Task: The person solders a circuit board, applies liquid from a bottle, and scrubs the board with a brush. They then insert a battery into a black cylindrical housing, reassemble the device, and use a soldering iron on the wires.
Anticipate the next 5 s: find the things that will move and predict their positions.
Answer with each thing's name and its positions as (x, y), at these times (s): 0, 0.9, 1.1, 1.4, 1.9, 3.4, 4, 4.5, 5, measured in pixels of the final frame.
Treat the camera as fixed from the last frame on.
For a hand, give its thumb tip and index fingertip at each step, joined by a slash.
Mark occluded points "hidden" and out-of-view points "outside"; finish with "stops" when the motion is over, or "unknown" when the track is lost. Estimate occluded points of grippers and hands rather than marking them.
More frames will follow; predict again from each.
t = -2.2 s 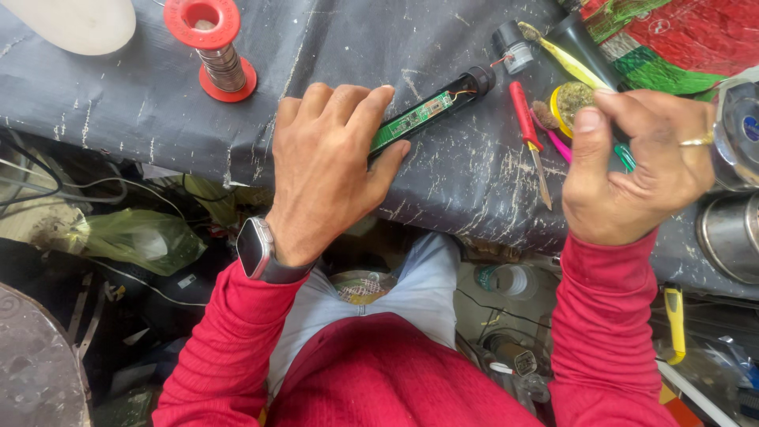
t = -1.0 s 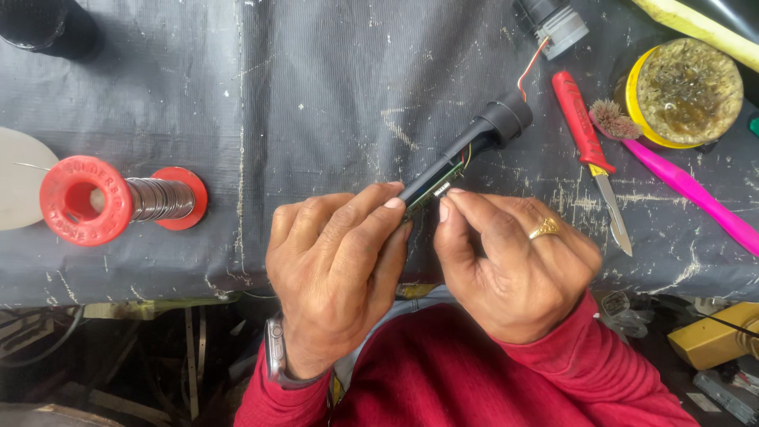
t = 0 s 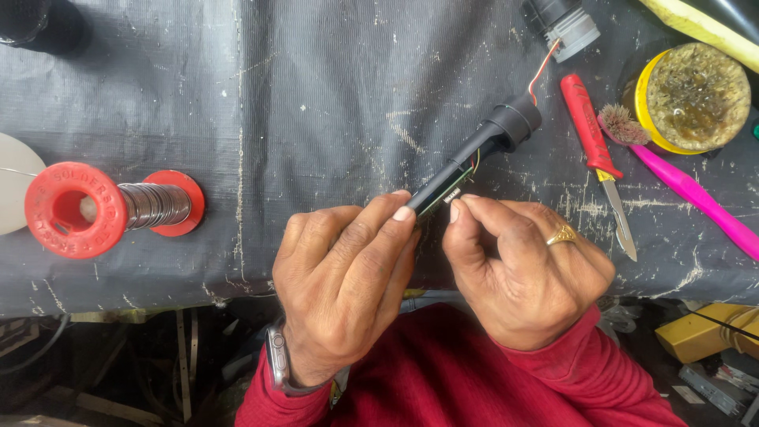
black cylindrical housing with green circuit board: (451, 179) (447, 178) (448, 178) (447, 177) (448, 179) (444, 181) (443, 177) (437, 197) (430, 204)
red-handled knife: (598, 160) (598, 160) (598, 160) (598, 160) (598, 160) (598, 160) (598, 160) (604, 152) outside
left hand: (409, 226)/(404, 206) (409, 223)/(401, 205) (409, 223)/(401, 206) (409, 225)/(401, 207) (408, 222)/(401, 206) (407, 225)/(398, 207) (406, 223)/(395, 203) (403, 231)/(389, 219) (399, 233)/(385, 222)
right hand: (462, 192)/(475, 189) (460, 195)/(472, 191) (461, 197)/(472, 192) (459, 197)/(468, 191) (459, 196)/(470, 192) (459, 186)/(472, 187) (478, 192)/(488, 191) (607, 188)/(644, 170) (729, 178)/outside

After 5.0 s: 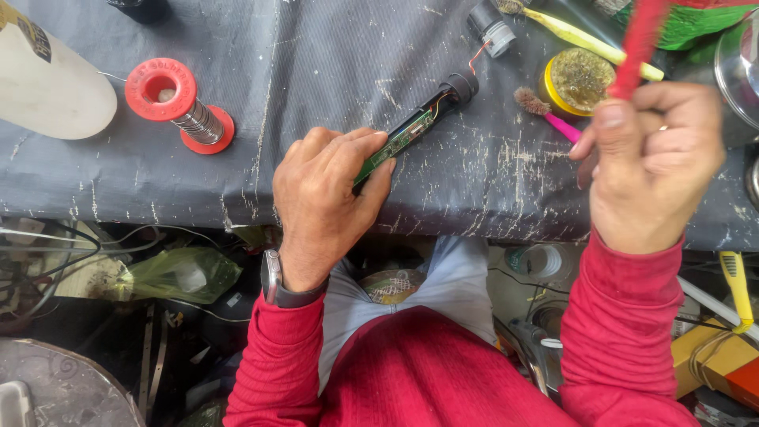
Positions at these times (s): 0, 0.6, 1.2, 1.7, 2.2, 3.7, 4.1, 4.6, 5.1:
red-handled knife: (626, 77) (541, 60) (536, 74) (534, 77) (533, 83) (543, 87) (548, 90) (542, 91) (560, 88)
right hand: (588, 109)/(616, 107) (482, 74)/(510, 58) (468, 89)/(498, 77) (467, 90)/(501, 70) (469, 94)/(502, 82) (469, 93)/(510, 78) (474, 97)/(510, 80) (470, 100)/(508, 80) (486, 91)/(524, 83)

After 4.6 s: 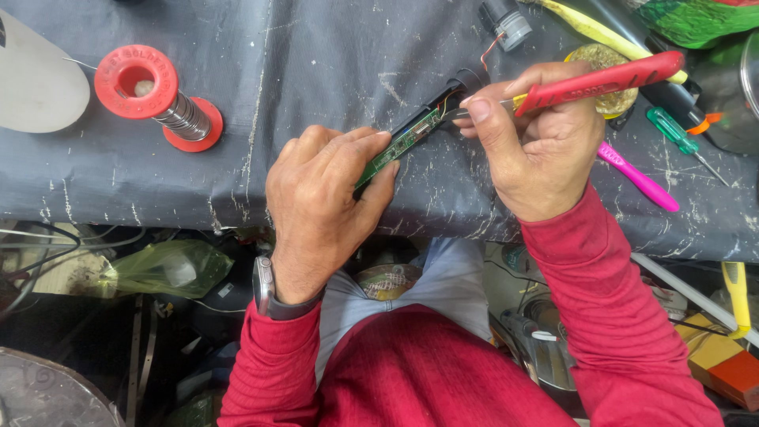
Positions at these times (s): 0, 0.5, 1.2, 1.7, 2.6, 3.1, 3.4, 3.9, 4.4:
black cylindrical housing with green circuit board: (414, 128) (412, 127) (370, 72) (370, 78) (361, 89) (379, 105) (394, 113) (398, 116) (393, 110)
red-handled knife: (556, 93) (576, 90) (574, 76) (579, 79) (545, 94) (519, 105) (531, 111) stops
left hand: (391, 166)/(382, 138) (391, 162)/(379, 137) (351, 92)/(342, 78) (349, 98)/(344, 84) (346, 114)/(334, 85) (355, 138)/(347, 111) (360, 145)/(357, 119) (362, 151)/(363, 118) (363, 155)/(362, 121)
right hand: (478, 101)/(521, 80) (497, 91)/(539, 83) (500, 82)/(546, 59) (503, 77)/(549, 54) (502, 123)/(543, 62) (524, 132)/(548, 115) (416, 140)/(423, 132) (401, 135)/(413, 131) (398, 138)/(407, 136)

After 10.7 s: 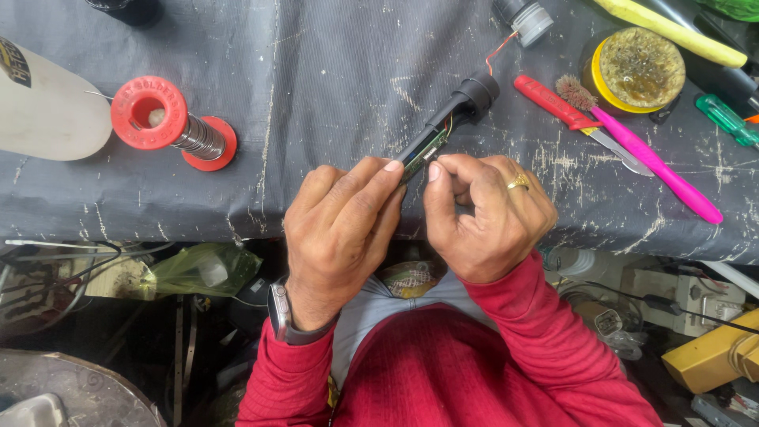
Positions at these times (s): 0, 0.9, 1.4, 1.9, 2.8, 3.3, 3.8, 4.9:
left hand: (398, 186)/(393, 159) (399, 189)/(394, 162) (396, 188)/(393, 159) (397, 187)/(392, 160) (392, 191)/(386, 164) (388, 194)/(389, 160) (389, 195)/(389, 157) (377, 203)/(389, 157)
right hand: (439, 160)/(446, 160) (435, 159)/(447, 160) (433, 159)/(446, 160) (435, 159)/(446, 162) outside (537, 359)/(511, 326) (366, 283)/(404, 173) (363, 281)/(391, 176)

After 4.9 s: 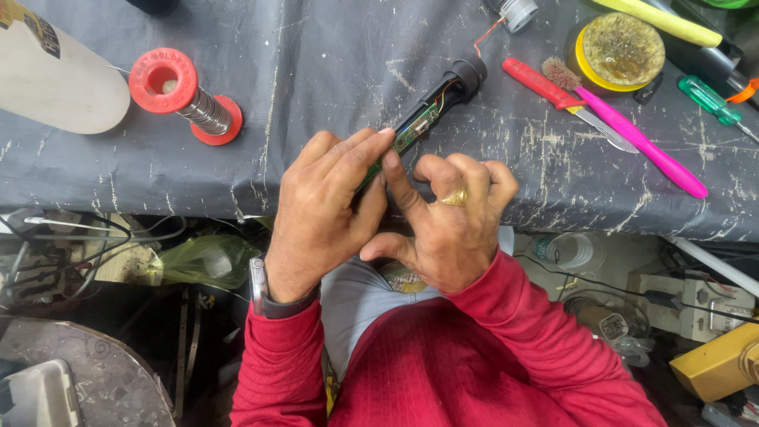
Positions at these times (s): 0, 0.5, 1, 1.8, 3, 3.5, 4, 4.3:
right hand: (361, 251)/(389, 150) (356, 253)/(389, 145) (357, 255)/(402, 141) (364, 242)/(412, 129) (367, 242)/(414, 130) (370, 236)/(412, 144) (426, 196)/(447, 187) (425, 188)/(441, 151)

